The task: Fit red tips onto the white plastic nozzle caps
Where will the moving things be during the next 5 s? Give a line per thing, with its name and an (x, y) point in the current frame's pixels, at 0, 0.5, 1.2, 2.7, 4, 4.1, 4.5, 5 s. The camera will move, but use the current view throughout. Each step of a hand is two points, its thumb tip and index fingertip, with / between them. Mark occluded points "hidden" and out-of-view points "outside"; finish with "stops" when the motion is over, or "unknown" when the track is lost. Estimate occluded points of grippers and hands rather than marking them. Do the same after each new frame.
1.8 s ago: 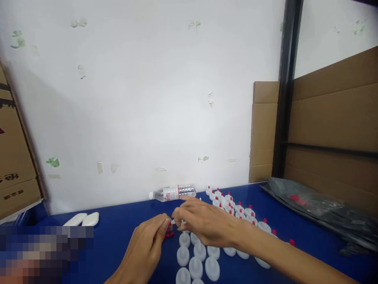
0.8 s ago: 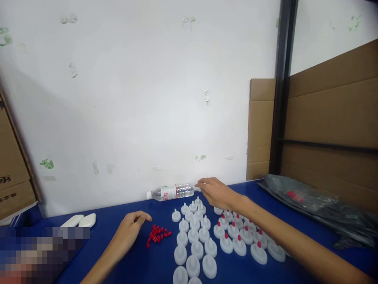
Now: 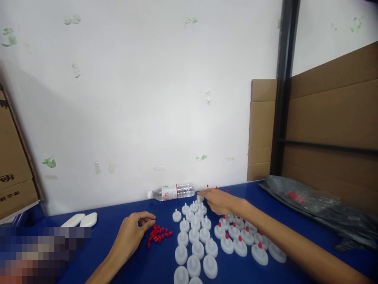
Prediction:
left hand: (155, 219)/(156, 220) (149, 222)/(153, 223) (148, 223)/(153, 224) (148, 216)/(152, 226) (149, 216)/(153, 223) (149, 215)/(153, 222) (149, 216)/(153, 223) (149, 211)/(154, 215)
right hand: (207, 201)/(196, 197) (202, 207)/(198, 199) (210, 201)/(192, 196) (203, 187)/(201, 190) (197, 195)/(197, 202) (196, 198)/(192, 200) (196, 197)/(189, 195) (193, 196)/(190, 193)

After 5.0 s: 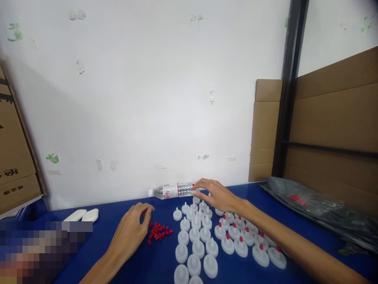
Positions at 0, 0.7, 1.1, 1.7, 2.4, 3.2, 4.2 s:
white plastic nozzle cap: (177, 215) (176, 215) (172, 224) stops
left hand: (150, 209)/(154, 213) (167, 219)/(161, 240) (150, 206)/(147, 217) (149, 214)/(154, 213) (149, 218)/(152, 221) (150, 217)/(152, 221) (150, 209)/(149, 225)
right hand: (194, 195)/(191, 192) (183, 225)/(180, 228) (180, 227)/(168, 221) (182, 235)/(168, 222) (182, 237)/(169, 223) (185, 230)/(170, 220) (217, 201)/(211, 202)

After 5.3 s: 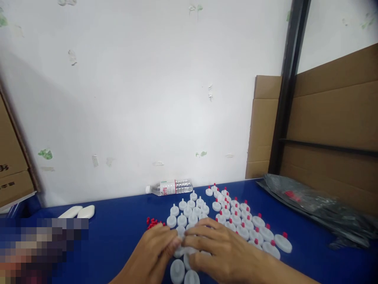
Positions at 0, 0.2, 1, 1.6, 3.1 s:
left hand: (176, 236)/(171, 255) (157, 208)/(150, 226) (166, 218)/(166, 220) (177, 240)/(175, 250) (175, 233)/(177, 241)
right hand: (194, 253)/(193, 261) (197, 236)/(193, 233) (197, 247)/(177, 235) (190, 267)/(176, 250) (211, 199)/(206, 200)

